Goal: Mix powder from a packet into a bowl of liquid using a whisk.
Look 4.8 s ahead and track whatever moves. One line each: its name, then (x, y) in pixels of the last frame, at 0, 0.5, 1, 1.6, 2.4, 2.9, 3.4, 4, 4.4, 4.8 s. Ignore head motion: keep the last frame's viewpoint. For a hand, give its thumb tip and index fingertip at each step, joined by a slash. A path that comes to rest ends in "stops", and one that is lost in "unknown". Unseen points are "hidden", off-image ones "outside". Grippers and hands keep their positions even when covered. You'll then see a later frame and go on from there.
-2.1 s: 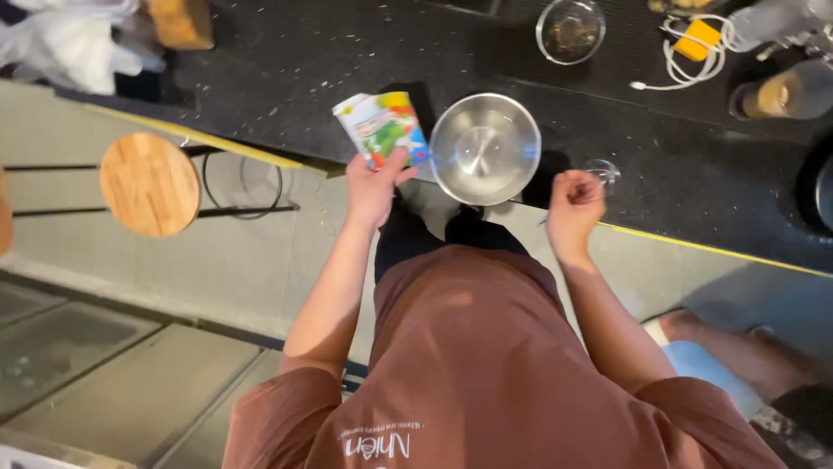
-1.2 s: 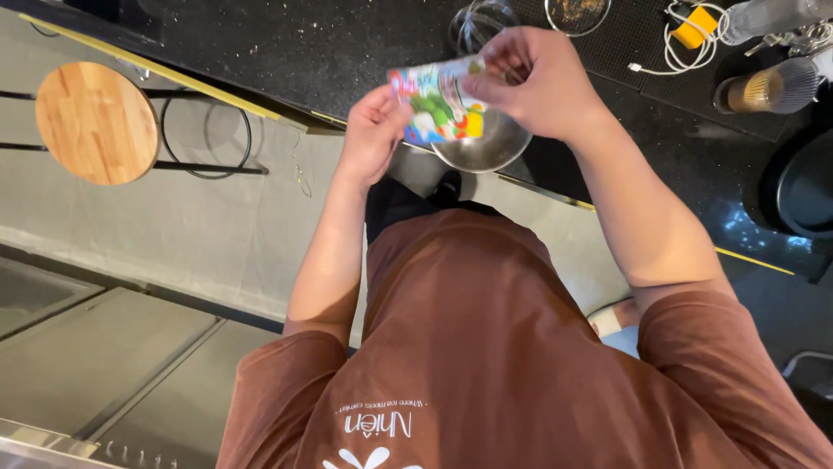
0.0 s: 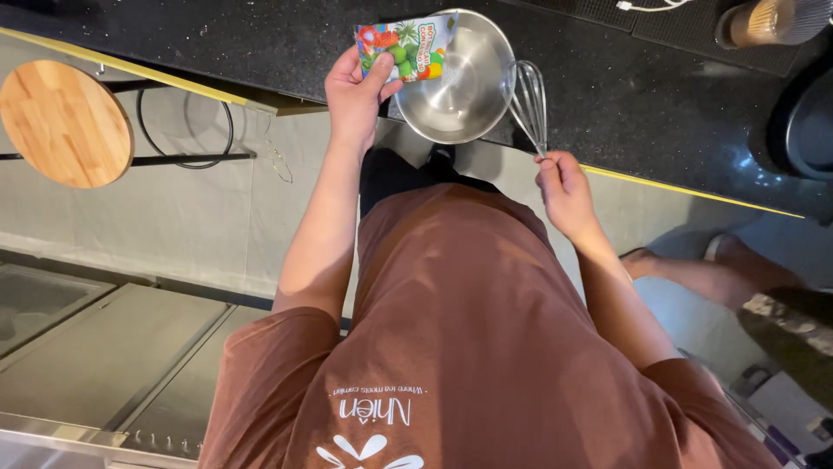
colorful powder packet: (406, 48) (385, 48) (383, 56) (389, 60) (381, 50) (382, 47) (414, 57) (415, 54) stops
metal wire whisk: (535, 128) (511, 115) (495, 94) (490, 109) (494, 125) (505, 99) (499, 83) (496, 96) stops
left hand: (386, 56)/(381, 39) (361, 56)/(368, 43) (357, 67)/(364, 52) (362, 69)/(370, 55) (354, 62)/(360, 44) (355, 57)/(360, 38) (394, 68)/(394, 50) (395, 63)/(390, 46) (396, 62)/(391, 43) (392, 58)/(387, 37)
right hand: (544, 164)/(537, 164) (539, 142)/(540, 133) (515, 110)/(505, 97) (517, 121)/(506, 113) (532, 126)/(518, 118) (535, 101)/(524, 93) (517, 100)/(509, 89) (521, 112)/(515, 99) (524, 115)/(516, 102) (530, 116)/(521, 106)

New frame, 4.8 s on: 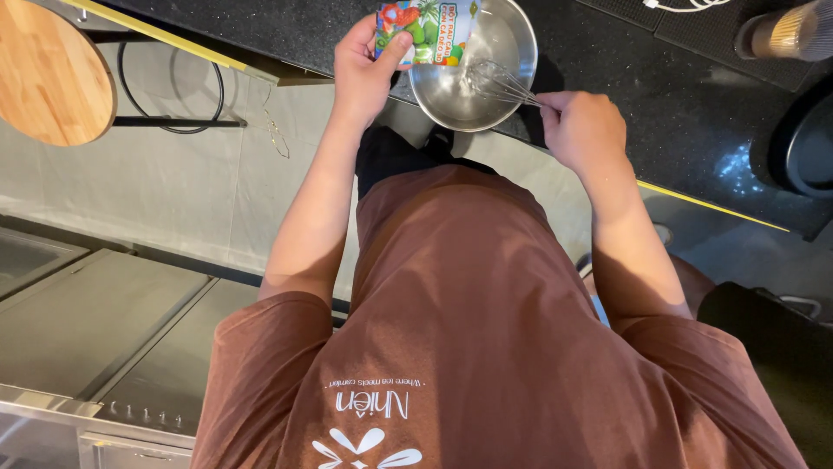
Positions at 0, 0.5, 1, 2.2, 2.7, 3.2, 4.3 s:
colorful powder packet: (426, 31) (410, 28) (400, 30) (397, 38) (414, 20) (440, 24) (437, 19)
metal wire whisk: (517, 91) (497, 80) (507, 95) (525, 73) stops
left hand: (407, 37)/(403, 13) (387, 29)/(396, 16) (375, 43)/(383, 24) (376, 48)/(385, 29) (396, 31)/(397, 13) (422, 36)/(424, 15) (419, 24)/(420, 8)
right hand: (546, 110)/(537, 99) (522, 108)/(512, 98) (533, 111)/(522, 103) (551, 84)/(541, 72) (542, 101)/(534, 91) (555, 93)/(549, 82) (551, 94)/(546, 84)

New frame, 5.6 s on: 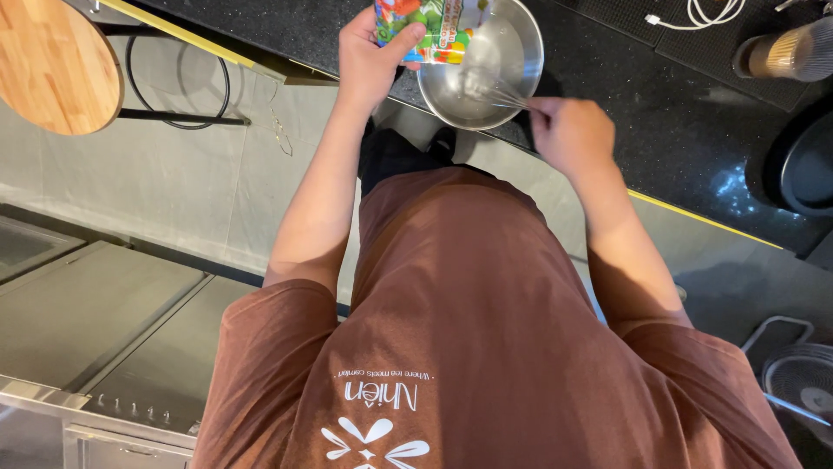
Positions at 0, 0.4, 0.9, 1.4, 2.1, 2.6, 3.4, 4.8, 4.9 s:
colorful powder packet: (429, 27) (418, 27) (413, 23) (410, 28) (434, 33) (445, 40) (415, 27) (434, 33) (434, 40)
metal wire whisk: (508, 98) (509, 66) (514, 78) (524, 106) (530, 71) (511, 82) (513, 77) (526, 70) (525, 95)
left hand: (420, 26)/(415, 12) (406, 31)/(405, 14) (375, 26)/(392, 12) (360, 22)/(384, 11) (396, 34)/(408, 17) (410, 41)/(419, 19) (374, 24)/(394, 11) (400, 29)/(409, 11) (397, 28)/(408, 14)
right hand: (538, 115)/(530, 103) (529, 98)/(520, 84) (535, 112)/(525, 104) (548, 125)/(536, 115) (553, 88)/(543, 73) (527, 104)/(518, 97) (526, 99)/(518, 89) (546, 92)/(535, 80) (545, 103)/(533, 91)

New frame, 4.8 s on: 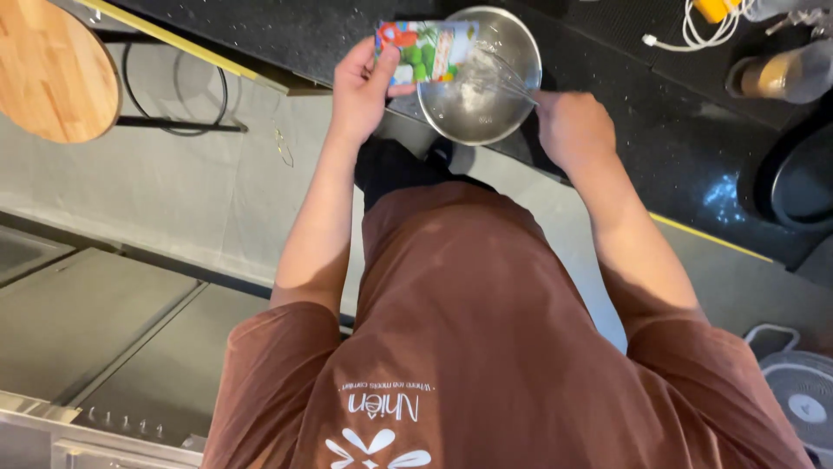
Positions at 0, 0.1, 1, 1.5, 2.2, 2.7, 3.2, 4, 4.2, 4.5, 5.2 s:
colorful powder packet: (426, 52) (426, 59) (396, 42) (397, 46) (412, 44) (451, 75) (428, 61) (429, 61) (440, 55) (435, 41) (427, 38)
metal wire whisk: (515, 86) (515, 111) (507, 91) (492, 91) (482, 109) (477, 128) (477, 132) (459, 117) (478, 132) (480, 139) (486, 108)
left hand: (393, 49)/(402, 32) (390, 48)/(401, 35) (353, 44)/(375, 26) (355, 56)/(376, 41) (387, 42)/(397, 29) (429, 65)/(440, 59) (409, 53)/(413, 44) (404, 62)/(407, 56) (420, 47)/(426, 33) (412, 34)/(421, 19) (402, 26)/(414, 17)
right hand: (535, 108)/(524, 96) (535, 118)/(523, 106) (523, 114)/(514, 99) (509, 117)/(501, 114) (492, 139)/(488, 138) (483, 159)/(481, 155) (470, 164)/(467, 163) (470, 131)/(464, 138) (486, 162)/(479, 152) (496, 149)/(489, 139) (498, 140)/(491, 125)

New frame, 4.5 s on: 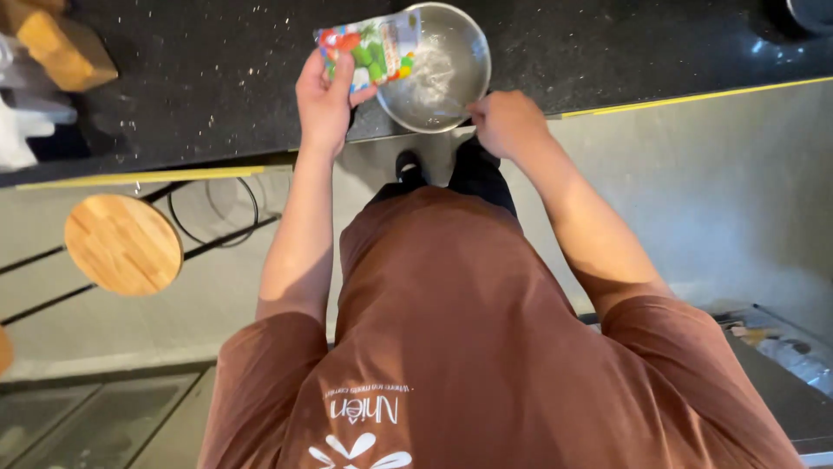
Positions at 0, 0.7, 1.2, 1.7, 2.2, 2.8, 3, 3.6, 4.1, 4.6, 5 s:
colorful powder packet: (370, 50) (358, 52) (350, 66) (354, 43) (381, 32) (348, 59) (342, 65) (351, 71) (354, 68) (375, 40) (364, 27)
metal wire whisk: (461, 111) (452, 81) (459, 105) (456, 92) (457, 103) (469, 85) (462, 85) (466, 64) (444, 82) (447, 75) (453, 95)
left hand: (345, 56)/(350, 38) (331, 55)/(341, 41) (323, 80)/(331, 66) (326, 44)/(336, 32) (351, 29)/(360, 18) (318, 70)/(326, 54) (315, 77)/(324, 63) (323, 84)/(332, 70) (326, 80)/(335, 67) (347, 48)/(352, 32) (335, 33)/(343, 17)
right hand: (479, 113)/(470, 107) (476, 104)/(465, 93) (482, 112)/(471, 108) (486, 111)/(477, 102) (485, 119)/(477, 109) (503, 108)/(484, 99) (495, 103)/(482, 95) (489, 88)/(487, 90) (473, 97)/(460, 94) (475, 86)/(466, 76) (479, 104)/(469, 93)

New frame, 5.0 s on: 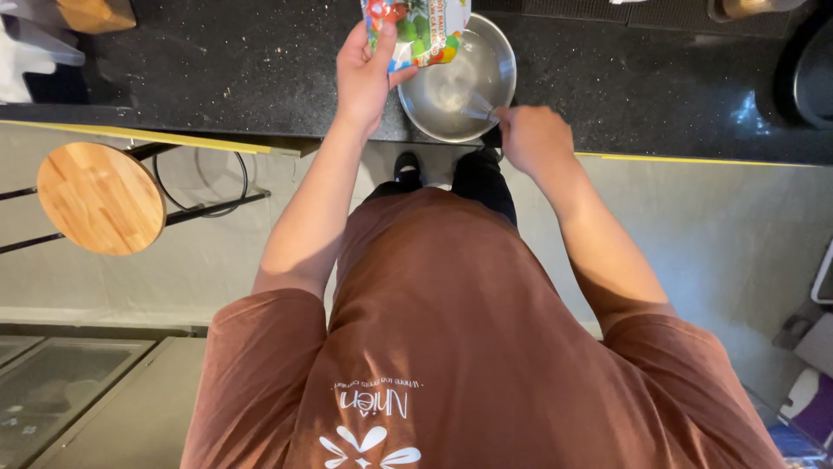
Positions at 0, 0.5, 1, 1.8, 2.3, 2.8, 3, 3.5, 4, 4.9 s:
colorful powder packet: (416, 27) (377, 63) (378, 66) (386, 75) (401, 77) (408, 75) (407, 73) (413, 86) (418, 69) (380, 66)
metal wire whisk: (483, 111) (499, 91) (484, 96) (490, 73) (482, 108) (496, 97) (485, 106) (482, 114) (485, 104) (484, 91)
left hand: (388, 26)/(397, 12) (349, 72)/(361, 58) (350, 75)/(362, 66) (359, 83)/(371, 74) (374, 81)/(383, 73) (384, 79)/(392, 69) (384, 77)/(390, 66) (397, 100)/(394, 79) (402, 74)/(400, 55) (366, 79)/(363, 65)
right hand: (506, 124)/(498, 113) (516, 112)/(505, 105) (519, 121)/(508, 113) (510, 100)/(505, 87) (491, 125)/(482, 110) (506, 121)/(495, 103) (500, 149)/(500, 143) (499, 134)/(491, 128) (507, 124)/(498, 111) (499, 104)/(494, 101)

